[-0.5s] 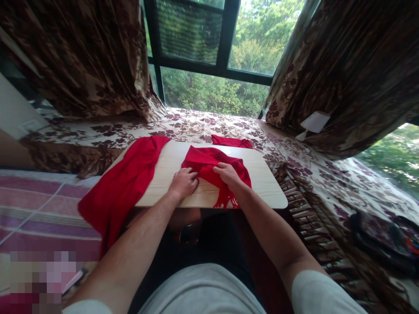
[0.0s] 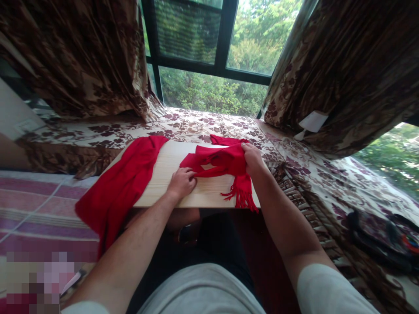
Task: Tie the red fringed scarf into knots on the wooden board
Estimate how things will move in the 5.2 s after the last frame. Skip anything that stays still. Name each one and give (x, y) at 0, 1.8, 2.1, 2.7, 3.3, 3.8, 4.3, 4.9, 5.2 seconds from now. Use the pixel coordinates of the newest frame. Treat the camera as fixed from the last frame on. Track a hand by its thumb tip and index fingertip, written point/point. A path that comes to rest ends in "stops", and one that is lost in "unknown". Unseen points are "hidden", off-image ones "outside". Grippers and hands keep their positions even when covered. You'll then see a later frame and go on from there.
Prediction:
red fringed scarf: (226, 160) (226, 166) (219, 168) (214, 168) (221, 164) (222, 165) (220, 162) (218, 161) (215, 162)
left hand: (194, 178)/(197, 175) (184, 174)/(181, 172) (182, 171)/(180, 169) (180, 172)/(177, 164) (190, 172)/(188, 168) (192, 179)/(190, 170) (163, 164)/(164, 160) (150, 154)/(143, 151) (135, 153)/(128, 156)

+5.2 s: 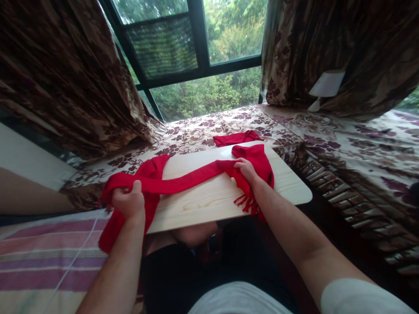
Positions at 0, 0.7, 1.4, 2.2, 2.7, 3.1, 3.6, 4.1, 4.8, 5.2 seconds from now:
red fringed scarf: (216, 168) (217, 168) (217, 168) (225, 167) (215, 172) (204, 177) (212, 172) (226, 165) (214, 171) (216, 170)
left hand: (136, 182)/(131, 186) (159, 190)/(157, 189) (184, 189)/(182, 183) (186, 191)/(186, 183) (187, 191)/(187, 183) (187, 192)/(187, 182) (187, 192)/(186, 181) (187, 191)/(185, 181) (186, 191)/(184, 181) (185, 186)/(184, 182)
right hand: (235, 165)/(234, 163) (235, 165)/(233, 162) (233, 160)/(235, 163) (253, 149)/(251, 147) (217, 165)/(215, 160) (211, 180)/(208, 168) (223, 171)/(221, 162) (199, 182)/(198, 169) (220, 172)/(220, 162) unknown

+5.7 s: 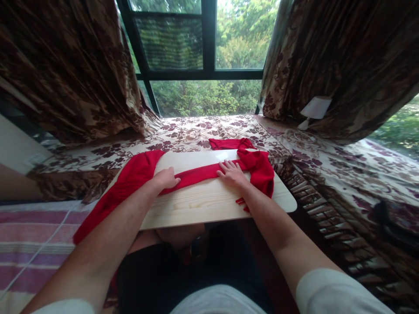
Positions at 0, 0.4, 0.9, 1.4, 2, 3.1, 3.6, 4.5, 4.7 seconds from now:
left hand: (180, 180)/(173, 174) (175, 186)/(167, 184) (173, 193)/(175, 191) (172, 203)/(171, 201) (178, 175)/(175, 176) (201, 185)/(197, 186) (209, 181)/(208, 180) (200, 176)/(196, 168) (193, 171)/(188, 163)

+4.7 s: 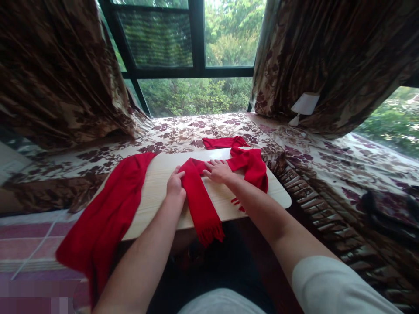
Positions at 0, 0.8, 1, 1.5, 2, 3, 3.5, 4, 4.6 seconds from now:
red fringed scarf: (202, 167) (222, 161) (224, 161) (224, 159) (225, 159) (225, 157) (219, 166) (213, 177) (218, 183)
left hand: (186, 173)/(180, 165) (184, 164)/(184, 155) (189, 168)/(189, 160) stops

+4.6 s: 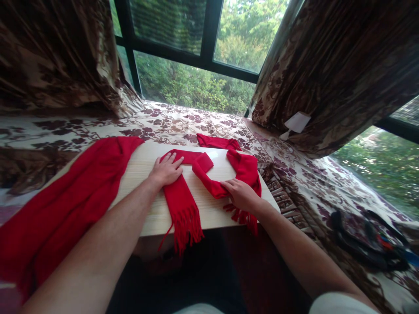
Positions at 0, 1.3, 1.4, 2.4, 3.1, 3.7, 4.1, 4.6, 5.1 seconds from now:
red fringed scarf: (211, 185) (180, 175) (178, 176) (174, 187) (172, 202) (157, 207) (154, 206) (155, 208) (142, 218)
left hand: (181, 167)/(182, 157) (163, 163)/(173, 168) (169, 169)/(179, 173) (173, 179)/(175, 173) (173, 180)/(175, 174) (170, 177)/(174, 174) (167, 189)/(170, 180) (117, 223)/(119, 221) (138, 290)/(155, 270)

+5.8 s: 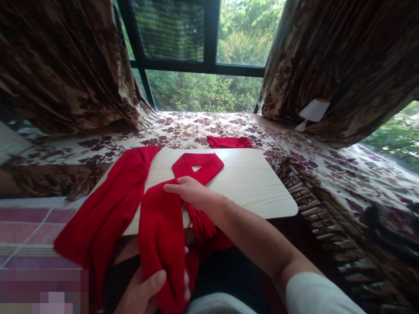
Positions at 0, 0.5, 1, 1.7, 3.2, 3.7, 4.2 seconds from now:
red fringed scarf: (165, 209) (167, 223) (165, 221) (186, 190) (197, 170) (199, 165) (199, 165)
left hand: (164, 269)/(180, 243) (158, 271)/(168, 278) (160, 268)/(169, 282) (173, 176)/(184, 170) (190, 174)/(187, 161) (191, 177)/(186, 163) (191, 177)/(186, 165)
right hand: (162, 189)/(164, 195) (161, 210)/(171, 214) (162, 212)/(164, 210) (181, 161)/(185, 168) (215, 140)/(213, 145) (221, 113)/(221, 122) (225, 119)/(223, 126)

